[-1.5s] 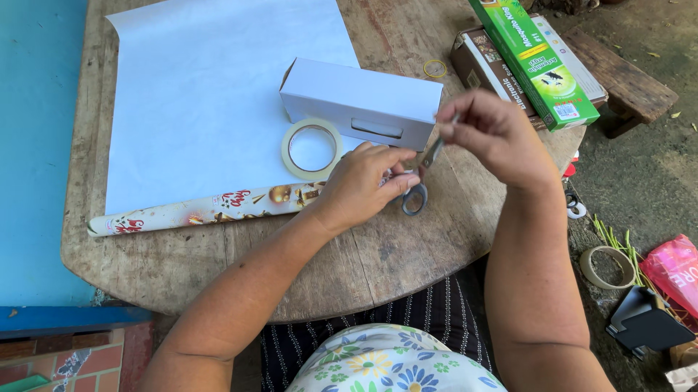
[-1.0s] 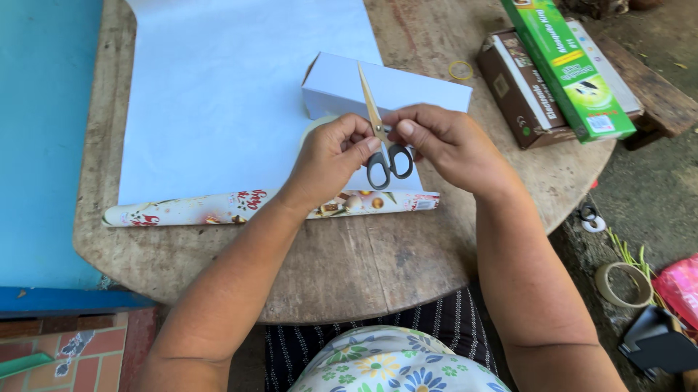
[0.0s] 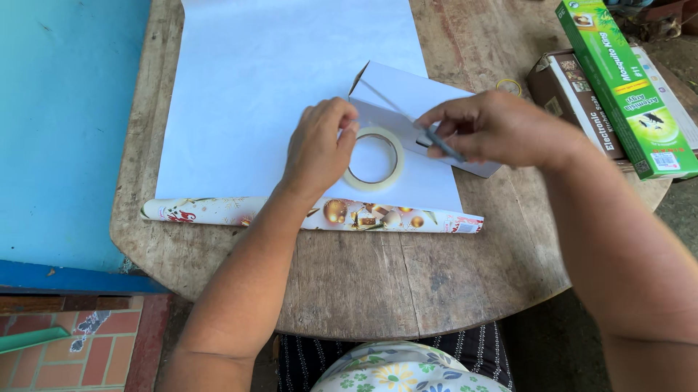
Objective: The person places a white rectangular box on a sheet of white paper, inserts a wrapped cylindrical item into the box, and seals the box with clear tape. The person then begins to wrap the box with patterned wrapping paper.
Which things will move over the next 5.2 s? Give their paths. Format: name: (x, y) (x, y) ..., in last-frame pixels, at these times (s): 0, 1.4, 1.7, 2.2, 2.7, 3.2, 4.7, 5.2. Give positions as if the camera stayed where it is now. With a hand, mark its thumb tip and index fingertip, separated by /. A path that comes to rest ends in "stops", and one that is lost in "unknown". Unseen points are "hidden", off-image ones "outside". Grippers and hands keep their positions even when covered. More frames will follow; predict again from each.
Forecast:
black-handled scissors: (425, 130) (366, 114) (369, 115) (400, 131) (509, 143) (456, 171) (444, 181) (444, 181)
roll of clear tape: (372, 159) (361, 160) (363, 159) (368, 176) (378, 181) (377, 183) (375, 123) (382, 119)
left hand: (357, 129)/(352, 120) (352, 142)/(354, 125) (351, 142)/(354, 126) (359, 157)/(360, 124) (368, 160)/(372, 124) (362, 161)/(358, 109) (366, 130)/(386, 97) (377, 140)/(393, 105)
right hand: (441, 150)/(420, 126) (388, 101)/(397, 101) (392, 103)/(401, 102) (426, 120)/(423, 113) (540, 153)/(525, 131) (477, 191)/(469, 164) (401, 110)/(398, 111) (411, 108)/(407, 108)

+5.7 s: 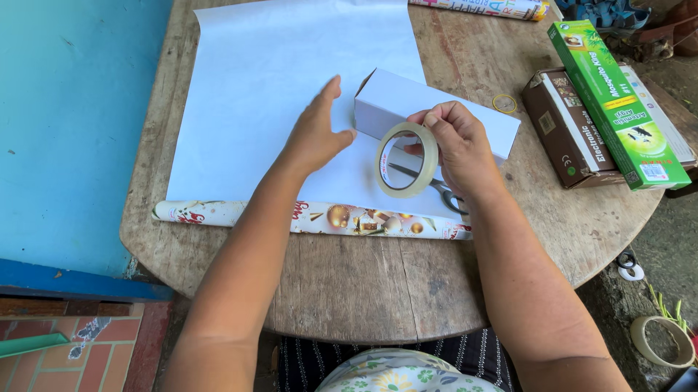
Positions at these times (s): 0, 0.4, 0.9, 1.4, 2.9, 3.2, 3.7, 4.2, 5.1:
roll of clear tape: (406, 159) (415, 164) (416, 152) (405, 129) (386, 173) (365, 133) (381, 141) (392, 141) (384, 110)
left hand: (356, 134)/(338, 73) (386, 118)/(368, 80) (393, 121)/(385, 95) (413, 151)/(410, 106) (374, 154)/(375, 141) (373, 138)/(373, 132) (355, 113)/(370, 103) (354, 114)/(361, 105) (335, 80)/(342, 84)
right hand: (431, 115)/(425, 122) (438, 119)/(431, 122) (438, 117)/(432, 117) (419, 120)/(424, 119) (428, 127)/(411, 125) (405, 146)/(395, 108) (405, 124)/(401, 115) (410, 121)/(403, 118) (406, 135)/(402, 100)

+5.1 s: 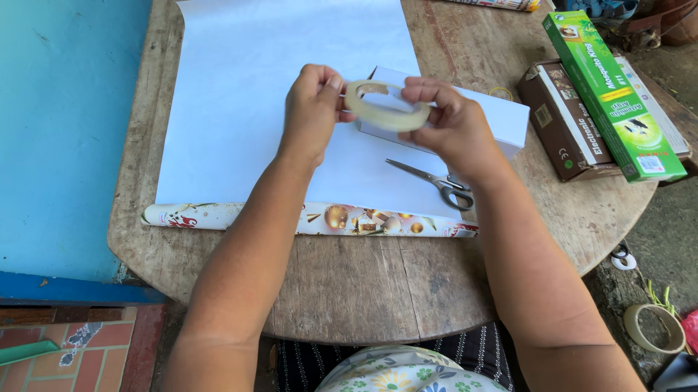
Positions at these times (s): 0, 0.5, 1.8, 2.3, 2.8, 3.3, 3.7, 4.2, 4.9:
roll of clear tape: (386, 106) (407, 60) (392, 61) (394, 60) (396, 61) (400, 60) (407, 60) (408, 63) (414, 66)
left hand: (335, 75)/(342, 80) (344, 67)/(350, 68) (356, 88)/(359, 88) (361, 92)/(362, 94) (362, 94)/(368, 92) (365, 97)/(369, 92) (378, 101)/(372, 93) (381, 101)/(369, 80) (368, 80)/(360, 106)
right hand: (410, 132)/(406, 96) (421, 68)/(428, 68) (409, 65)/(409, 61) (410, 64)/(410, 61) (412, 64)/(412, 63) (415, 65)/(416, 60) (422, 60)/(422, 51) (424, 61)/(423, 50) (431, 82)/(427, 51)

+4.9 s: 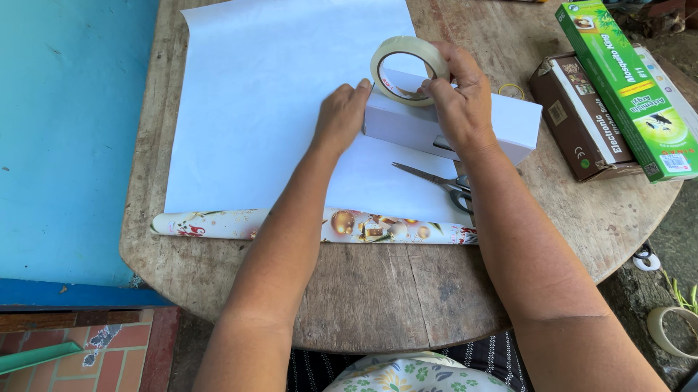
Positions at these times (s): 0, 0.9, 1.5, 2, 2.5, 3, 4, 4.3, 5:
black-handled scissors: (443, 182) (443, 182) (443, 182) (443, 182) (443, 182) (443, 182) (446, 172) (436, 160) (408, 135)
roll of clear tape: (410, 71) (420, 70) (434, 75) (431, 73) (424, 75) stops
left hand: (365, 85)/(359, 112) (385, 93)/(367, 113) (393, 94)/(372, 111) (392, 94)/(376, 113) (382, 110)/(357, 106) (406, 87)/(403, 57) (407, 56)/(406, 64) stops
right hand: (429, 86)/(423, 54) (434, 71)/(440, 36) (453, 79)/(451, 36) (444, 76)/(461, 25) (440, 70)/(448, 12) (471, 128)/(485, 112) (465, 196)/(461, 177) (441, 192)/(459, 169) (409, 167)/(433, 158)

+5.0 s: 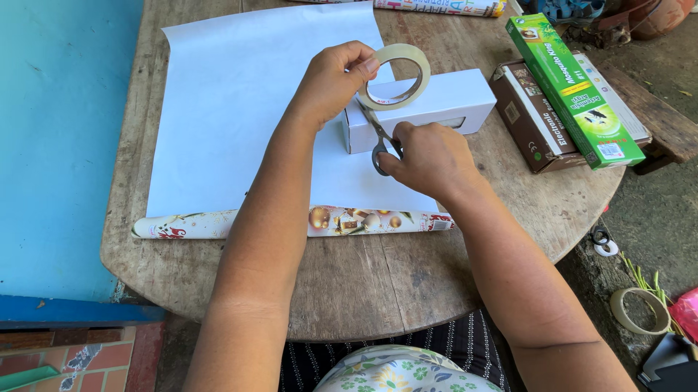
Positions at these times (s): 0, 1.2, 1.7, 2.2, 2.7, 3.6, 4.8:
black-handled scissors: (380, 131) (426, 174) stops
roll of clear tape: (393, 76) (345, 54) (337, 56) (336, 56) (325, 54) (311, 54) (396, 92)
white rectangular box: (419, 109) (419, 109) (416, 110) (415, 108) (409, 81) (409, 85) (410, 76)
left hand: (375, 61)/(378, 67) (311, 66)/(325, 66) (304, 68)/(319, 69) (304, 67)/(320, 68) (296, 69)/(311, 67) (283, 72)/(297, 69) (354, 82)/(359, 67)
right hand: (383, 161)/(406, 153) (445, 183)/(428, 164) (361, 147)/(361, 105) (378, 125)/(365, 103) (370, 70)/(362, 55) (341, 123)/(353, 64) (413, 97)/(405, 87)

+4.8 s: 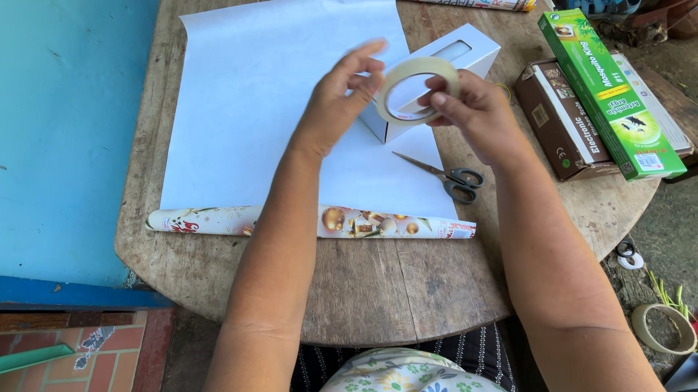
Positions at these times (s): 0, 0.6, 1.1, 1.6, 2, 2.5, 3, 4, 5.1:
roll of clear tape: (418, 90) (435, 107) (433, 111) (436, 114) (461, 102) (464, 98) (469, 82) (481, 125) (485, 130)
white rectangular box: (434, 74) (426, 82) (426, 81) (428, 79) (418, 65) (396, 81) stops
left hand: (374, 79)/(380, 63) (365, 115)/(363, 100) (368, 121)/(362, 98) (398, 136)/(350, 81) (380, 117)/(352, 54) (357, 117)/(318, 71) (371, 110)/(351, 46) (400, 125)/(395, 97) (371, 121)/(356, 53)
right hand: (436, 97)/(427, 86) (444, 101)/(427, 87) (443, 105)/(429, 90) (446, 107)/(439, 102) (469, 99)/(460, 88) (475, 93)/(464, 84) (481, 90)/(472, 75) (498, 116)/(507, 102) (417, 181)/(412, 158)

